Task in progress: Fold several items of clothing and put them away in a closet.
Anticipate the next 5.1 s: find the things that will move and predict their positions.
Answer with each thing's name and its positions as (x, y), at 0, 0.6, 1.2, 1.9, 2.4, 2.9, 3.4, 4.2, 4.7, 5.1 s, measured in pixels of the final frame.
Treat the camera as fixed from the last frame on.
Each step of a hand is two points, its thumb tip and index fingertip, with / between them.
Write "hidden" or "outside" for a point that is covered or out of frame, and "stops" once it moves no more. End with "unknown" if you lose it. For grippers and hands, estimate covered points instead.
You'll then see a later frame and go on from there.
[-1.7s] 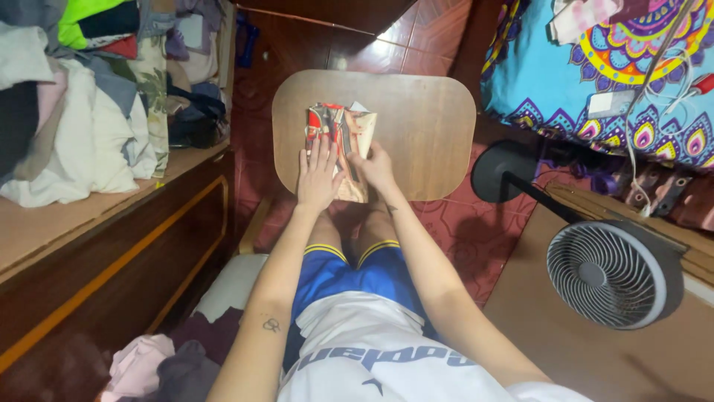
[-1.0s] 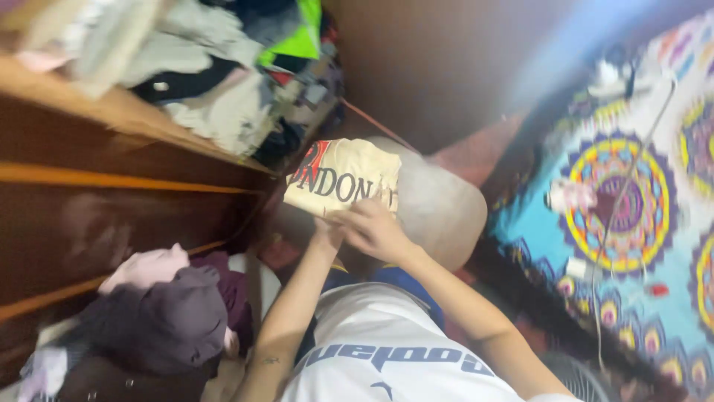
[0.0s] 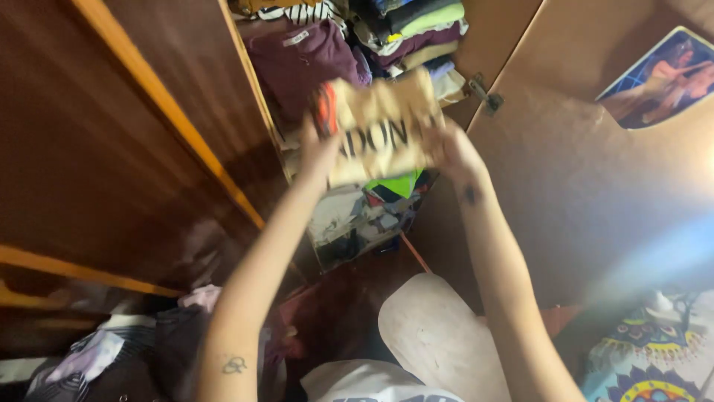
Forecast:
cream London print shirt: (377, 128) (303, 48) (298, 38) hidden hidden hidden hidden hidden hidden hidden
purple and blue tie-dye shirt: (89, 357) (89, 357) (89, 357) (89, 357) (89, 357) (89, 357) (39, 228) (103, 263) (336, 236) (509, 242)
brown buttoned garment: (103, 389) (103, 389) (103, 389) (103, 389) (100, 269) (131, 248) (173, 324) stops
left hand: (340, 133)/(326, 106) (272, 16)/outside (303, 65)/(290, 42) (152, 267)/(102, 247) (72, 308)/(77, 284) (28, 266)/outside (30, 247)/outside outside (208, 237)/(150, 215) (423, 207)/(437, 178)
right hand: (433, 123)/(418, 112) (331, 45)/(338, 33) (325, 69)/(321, 51) (224, 230)/(212, 216) (107, 334)/(107, 272) (160, 271)/(157, 239) (119, 321)/(104, 278) (189, 251)/(178, 242) (455, 182)/(463, 174) (642, 283)/(644, 282)

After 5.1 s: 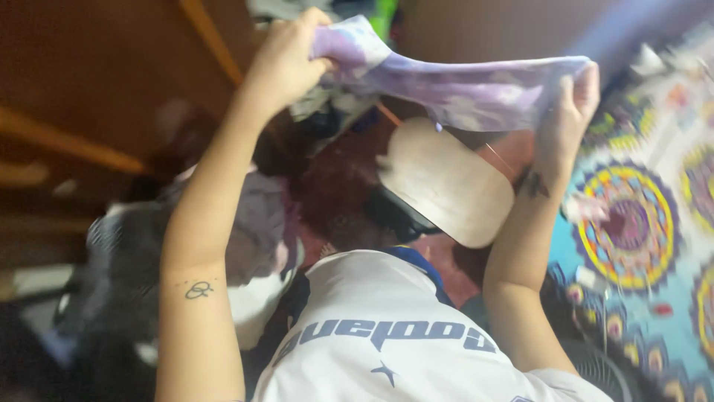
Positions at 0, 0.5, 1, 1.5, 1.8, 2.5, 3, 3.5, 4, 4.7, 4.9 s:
purple and blue tie-dye shirt: (446, 89) (479, 136) (479, 150) (467, 182) (466, 189) (488, 181) (547, 139) (464, 195) (470, 187) (464, 189) (469, 184)
left hand: (330, 63)/(331, 20) (421, 75)/(423, 63) (418, 195)/(427, 189) (420, 193)/(411, 191) (404, 166)/(396, 151) (427, 158)/(425, 160) (449, 116)/(438, 121) (402, 193)/(394, 185) (403, 183)/(403, 183) (387, 200)/(385, 190) (402, 190)/(398, 181)
right hand: (562, 75)/(564, 71) (560, 143)/(560, 144) (532, 217)/(534, 212) (489, 247)/(491, 251) (506, 227)/(506, 232) (518, 218)/(515, 211) (579, 225)/(583, 211) (489, 251)/(483, 251) (493, 249)/(492, 245) (482, 249)/(490, 254) (479, 227)/(484, 223)

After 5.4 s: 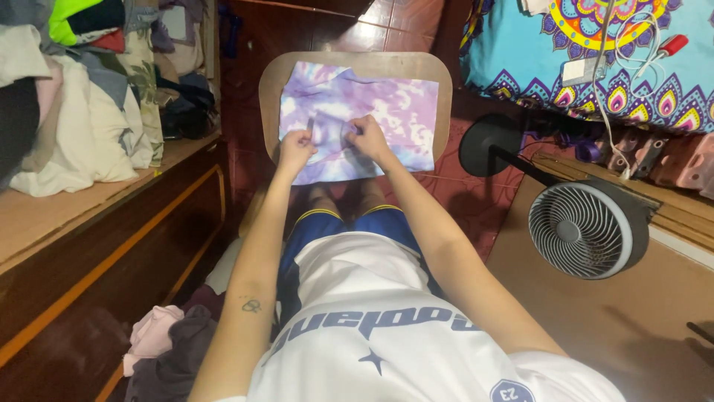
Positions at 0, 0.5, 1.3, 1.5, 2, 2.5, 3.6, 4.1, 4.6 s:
purple and blue tie-dye shirt: (357, 123) (353, 118) (354, 117) (355, 121) (354, 133) (352, 149) stops
left hand: (311, 144)/(311, 134) (314, 158)/(298, 143) (310, 149)/(301, 140) (303, 122)/(289, 104) (303, 89)/(297, 84) (308, 148)/(296, 136) (308, 141)/(296, 144) (331, 155)/(329, 130) (340, 171)/(340, 141)
right hand: (347, 135)/(350, 119) (360, 154)/(357, 139) (368, 150)/(374, 141) (398, 114)/(404, 104) (412, 103)/(411, 87) (411, 142)/(409, 130) (336, 136)/(344, 133) (419, 129)/(438, 128) (418, 134)/(426, 137)

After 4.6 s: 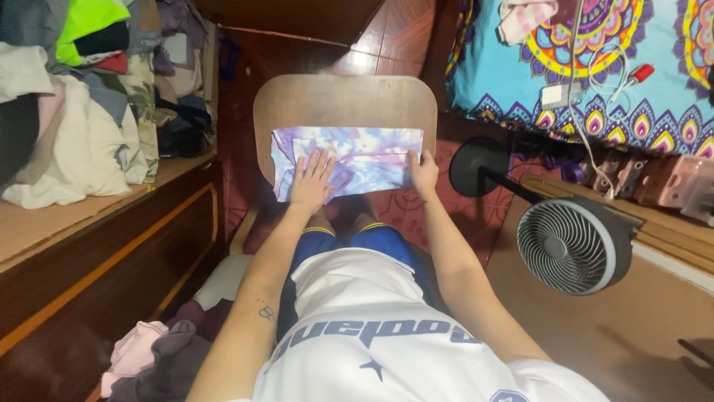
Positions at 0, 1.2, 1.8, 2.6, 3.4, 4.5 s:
purple and blue tie-dye shirt: (347, 162) (299, 151) (288, 160) (120, 205) outside outside
left hand: (333, 185)/(333, 156) (277, 153)/(271, 148) (282, 178)/(276, 154) (42, 212)/(48, 174) unknown
right hand: (409, 149)/(417, 152) (289, 156)/(287, 144) (294, 166)/(292, 153) (176, 179)/(166, 173) outside outside

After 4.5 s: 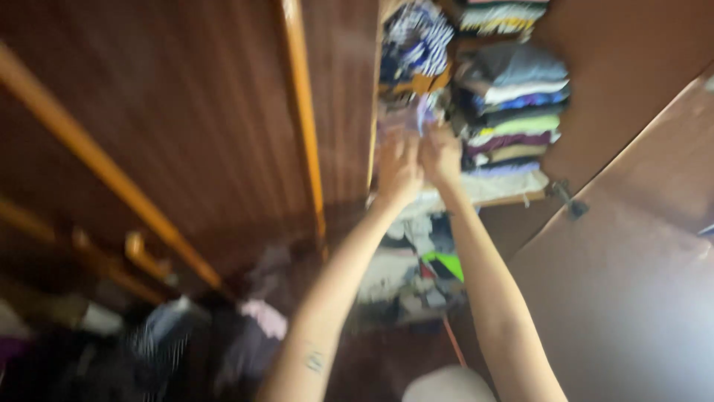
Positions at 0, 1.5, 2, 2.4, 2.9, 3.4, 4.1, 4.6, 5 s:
gray-purple sleeveless top: (234, 348) (175, 327) (348, 367) (478, 396) outside outside outside outside outside
brown buttoned garment: hidden (110, 338) (247, 378) stops
left hand: (418, 162)/(413, 132) (104, 392)/(84, 379) (309, 360)/(291, 323) (465, 382)/(459, 347) (576, 369)/(562, 346) (645, 354)/(633, 350) (652, 392)/(636, 387) (613, 389)/(604, 374) outside
right hand: (425, 144)/(424, 125) (211, 317)/(218, 318) (335, 348)/(328, 329) (493, 367)/(485, 353) outside outside outside outside outside

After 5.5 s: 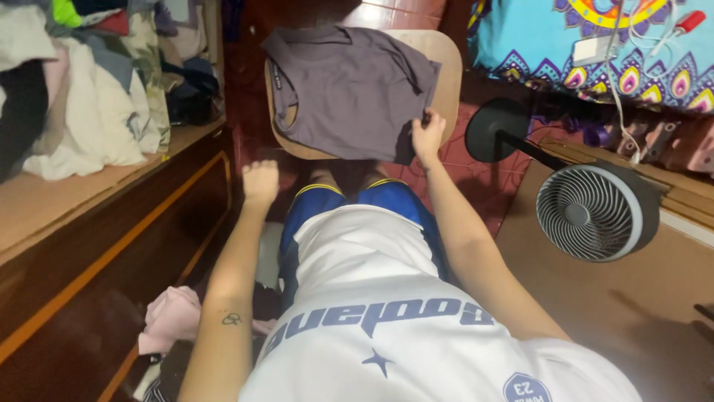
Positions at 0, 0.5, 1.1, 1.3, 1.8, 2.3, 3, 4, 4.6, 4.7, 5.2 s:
gray-purple sleeveless top: (351, 95) (335, 82) (334, 62) (336, 54) (327, 74) (327, 87) (344, 83) (340, 88) (338, 86) (338, 86) (335, 78)
left hand: (274, 182)/(272, 168) (255, 136)/(253, 129) (281, 92)/(273, 85) (283, 90)/(273, 82) (307, 52)/(302, 40) (324, 35)/(317, 35) (330, 61)/(326, 41) (322, 139)/(317, 128) (333, 138)/(325, 141) (342, 145)/(328, 148) (278, 147)/(282, 128)
right hand: (417, 117)/(429, 106) (376, 118)/(392, 110) (407, 97)/(406, 99) (402, 96)/(411, 99) (390, 53)/(398, 56) (393, 52)/(400, 29) (410, 59)/(414, 31) (401, 144)/(400, 137) (401, 145)/(396, 138) (402, 145)/(397, 137) (408, 139)/(409, 131)

